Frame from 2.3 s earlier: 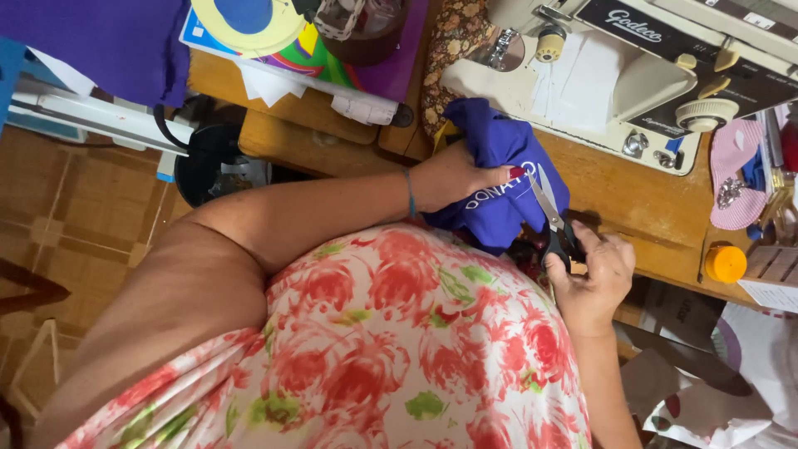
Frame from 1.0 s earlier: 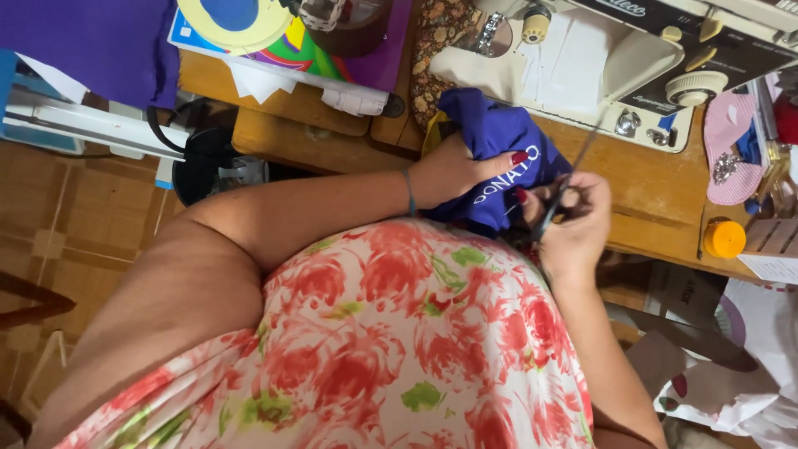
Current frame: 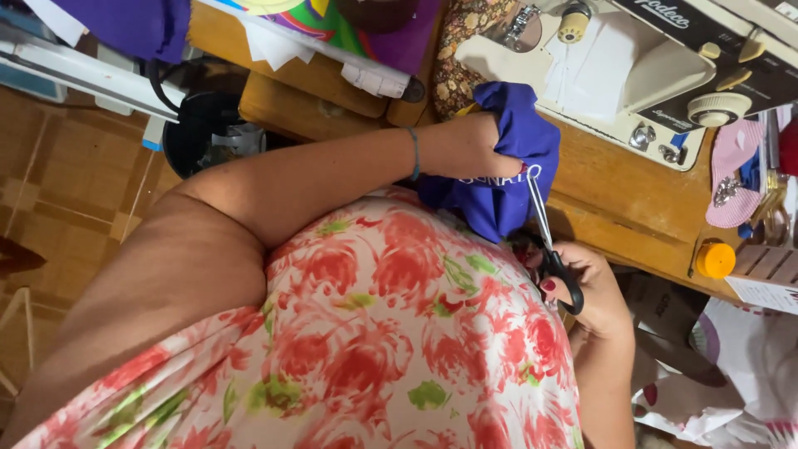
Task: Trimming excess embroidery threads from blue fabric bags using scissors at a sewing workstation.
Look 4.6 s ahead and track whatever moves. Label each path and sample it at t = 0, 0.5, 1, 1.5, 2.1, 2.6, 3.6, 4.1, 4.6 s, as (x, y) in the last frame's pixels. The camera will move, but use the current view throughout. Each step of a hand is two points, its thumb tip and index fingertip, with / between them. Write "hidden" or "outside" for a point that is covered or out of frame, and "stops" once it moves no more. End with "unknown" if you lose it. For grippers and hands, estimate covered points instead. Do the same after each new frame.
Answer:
blue embroidered fabric bag: (505, 162) (507, 163) (505, 161) (512, 157) (509, 159) (514, 153) (515, 155) (520, 154) (521, 152)
black-handled scissors: (547, 247) (544, 245) (558, 241) (547, 240) (541, 239) (543, 244) (536, 240) stops
left hand: (526, 168)/(515, 153) (520, 171)/(503, 155) (511, 169)/(495, 152) (515, 157)/(502, 138) (514, 162)/(502, 147) (515, 157)/(512, 128) stops
right hand: (537, 280)/(534, 264) (536, 278)/(530, 264) (544, 275)/(539, 256) (540, 273)/(530, 258) (529, 272)/(530, 255) (529, 279)/(526, 260) (528, 272)/(527, 261) stops

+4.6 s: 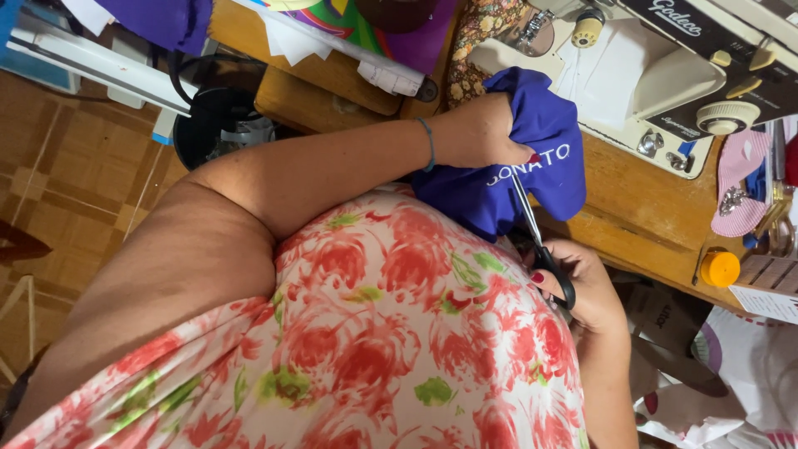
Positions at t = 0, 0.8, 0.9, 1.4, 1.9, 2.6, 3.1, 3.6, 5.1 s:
black-handled scissors: (537, 241) (552, 240) (599, 224) (650, 164) (550, 244) (547, 242) (544, 242) (540, 243) (673, 225)
left hand: (533, 160)/(522, 129) (533, 160)/(520, 130) (536, 160)/(515, 133) (514, 197)/(488, 161) (529, 167)/(512, 150) (525, 160)/(512, 135) (519, 163)/(510, 144) (522, 168)/(508, 154) (525, 161)/(526, 154)
right hand: (528, 272)/(528, 265) (535, 278)/(541, 250) (553, 245)/(575, 224) (592, 170)/(639, 163) (531, 282)/(549, 255) (528, 272)/(532, 254) (526, 272)/(531, 251) (524, 270)/(526, 247) (648, 250)/(680, 251)

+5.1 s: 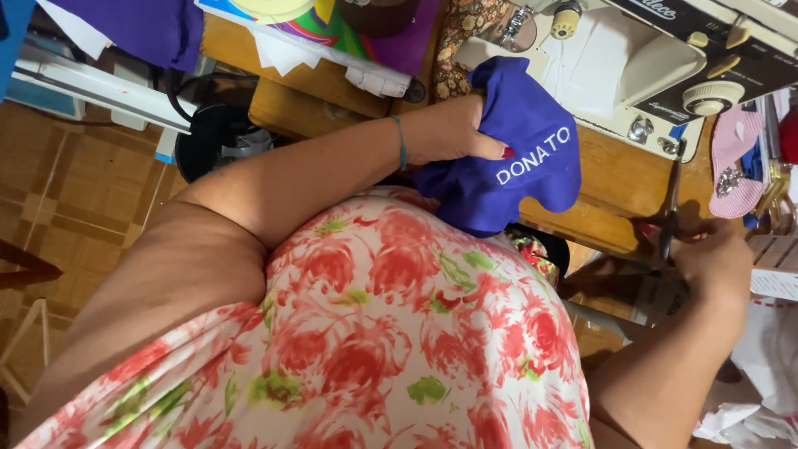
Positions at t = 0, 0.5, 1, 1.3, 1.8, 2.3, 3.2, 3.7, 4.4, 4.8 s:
blue embroidered fabric bag: (519, 147) (522, 147) (520, 142) (537, 145) (544, 154) (544, 154) (545, 159) (542, 159) (557, 178) (512, 136)
black-handled scissors: (672, 210) (678, 186) (681, 220) (582, 234) (575, 227) (576, 228) (577, 223) (577, 223) (673, 242) (682, 186)
left hand: (510, 154)/(511, 146) (515, 153)/(526, 140) (513, 137)/(522, 139) (561, 148)/(549, 124) (562, 165)/(544, 134) (568, 168)/(549, 136) (566, 177)/(555, 150) (561, 177)/(552, 154) (531, 229)/(553, 214) (486, 260)/(492, 240)
right hand: (648, 236)/(681, 236) (665, 212)/(687, 220) (663, 251)/(684, 234) (567, 270)/(616, 235) (555, 258)/(602, 234) (563, 258)/(597, 240) (559, 258)/(606, 230) (563, 251)/(605, 234) (653, 250)/(681, 252) (665, 220)/(684, 227)

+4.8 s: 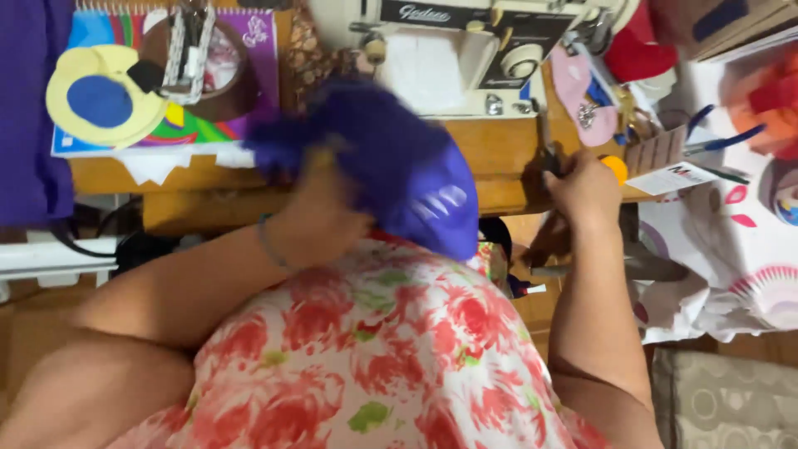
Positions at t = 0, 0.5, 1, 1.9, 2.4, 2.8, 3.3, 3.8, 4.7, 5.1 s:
blue embroidered fabric bag: (380, 162) (416, 170) (417, 166) (452, 166) (427, 179) (462, 194) (389, 448) outside (242, 216) (400, 163)
black-handled scissors: (547, 143) (548, 131) (545, 118) stops
brown round container of supplies: (197, 65) (197, 65) (197, 65) (197, 65) (197, 65) (197, 65) (197, 65) (197, 65) (197, 63) (308, 160)
left hand: (407, 273)/(406, 254) (418, 210)/(415, 198) (388, 192)/(367, 198) (409, 174)/(402, 158) (397, 173)/(364, 196) (423, 169)/(419, 166) (417, 314)/(407, 268) (283, 344)/(299, 316) (231, 118)/outside (302, 220)/(319, 86)
right hand: (548, 176)/(565, 175) (546, 164)/(562, 157) (549, 142)/(556, 133) (543, 160)/(544, 165) (536, 165)/(542, 164) (527, 163)/(531, 161) (468, 221)/(388, 165) (409, 284)/(397, 254) (346, 194)/(342, 181) (382, 198)/(372, 133)

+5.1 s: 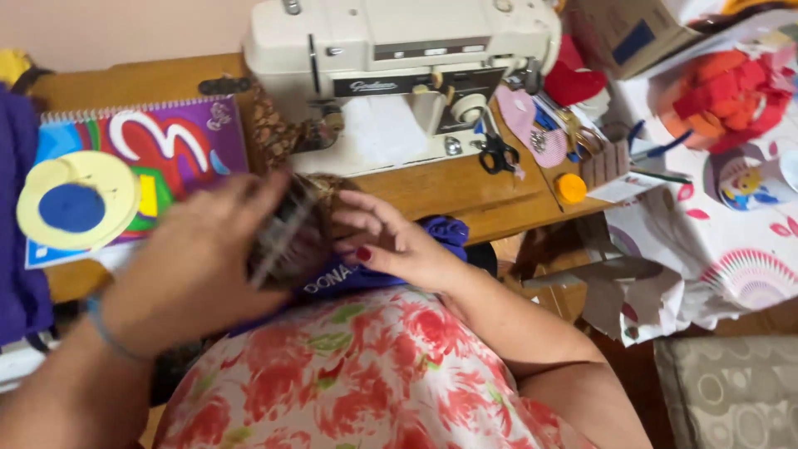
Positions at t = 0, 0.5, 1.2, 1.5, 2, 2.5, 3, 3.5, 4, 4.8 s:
blue embroidered fabric bag: (368, 264) (368, 264) (368, 264) (368, 264) (276, 327) (268, 365) (284, 354) (279, 345) (245, 399) (314, 290)
brown round container of supplies: (287, 234) (432, 254) (786, 255) hidden hidden hidden hidden hidden hidden hidden
brown floral fabric piece: (272, 137) (272, 137) (272, 137) (272, 137) (272, 137) (277, 152) (204, 104) hidden hidden hidden
left hand: (289, 291)/(288, 169) (411, 316)/(461, 218) (365, 262)/(356, 213) (338, 258)/(322, 240) (344, 312)/(347, 297) (320, 231)/(314, 186) (167, 128)/(166, 114) (300, 312)/(305, 245) (252, 297)/(235, 287) (315, 274)/(314, 266)
right hand: (362, 255)/(343, 195) (461, 273)/(450, 238) outside (737, 288)/(735, 307) (402, 282)/(389, 253) (374, 327)/(374, 320) (390, 316)/(380, 311) (377, 294)/(365, 286) (454, 327)/(435, 308) (370, 125)/(374, 102)

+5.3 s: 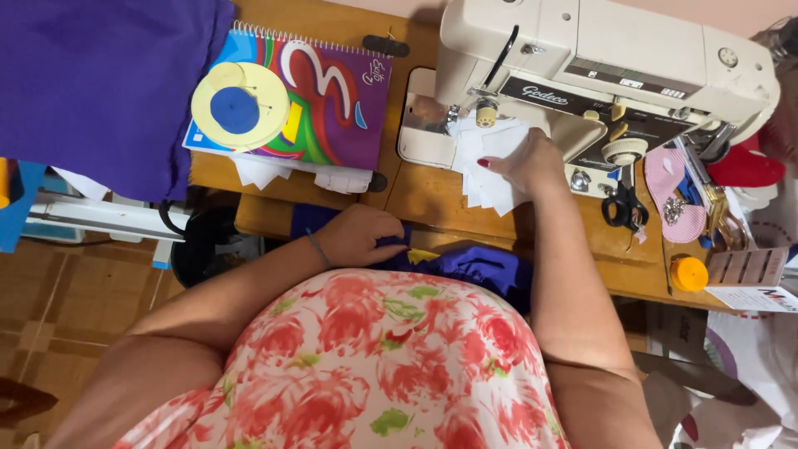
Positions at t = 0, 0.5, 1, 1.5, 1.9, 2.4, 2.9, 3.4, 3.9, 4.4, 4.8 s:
blue embroidered fabric bag: (443, 262) (434, 257) (444, 264) (446, 267) (433, 262) (441, 264) (448, 272) (374, 229) (378, 216) (403, 224) (403, 227)
stack of white paper pieces: (496, 162) (482, 175) (695, 204) (671, 177) (671, 177) (671, 177) (671, 177) (671, 177) (671, 177) hidden hidden
white paper pieces: hidden hidden (486, 163) (486, 163) (473, 175) (685, 213) hidden hidden hidden hidden hidden
colorful spiral notebook: (291, 100) (291, 100) (291, 100) (291, 100) (291, 100) (291, 100) (291, 100) (324, 100) (340, 90) (351, 112) (349, 114)
yellow and blue hat-shaped pincushion: (237, 107) (237, 107) (237, 107) (237, 107) (237, 107) (237, 107) (237, 107) (237, 107) (283, 108) (344, 150) (354, 150)
left hand: (406, 245)/(402, 242) (403, 243)/(401, 236) (405, 244)/(401, 238) (403, 241)/(402, 237) (397, 240)/(397, 237) (402, 240)/(397, 236) (411, 254)/(415, 242) (292, 46)/(296, 29) (309, 44)/(279, 23) (264, 92)/(269, 94) (279, 184)/(228, 151)
right hand: (482, 165)/(527, 139) (484, 176)/(497, 154) (692, 202)/(706, 181) (530, 189)/(531, 183) (470, 169)/(480, 147) (686, 196)/(705, 191) (490, 243)/(487, 209) (400, 216)/(387, 219) (395, 156)/(393, 153) (418, 157)/(429, 139) (412, 161)/(423, 140)

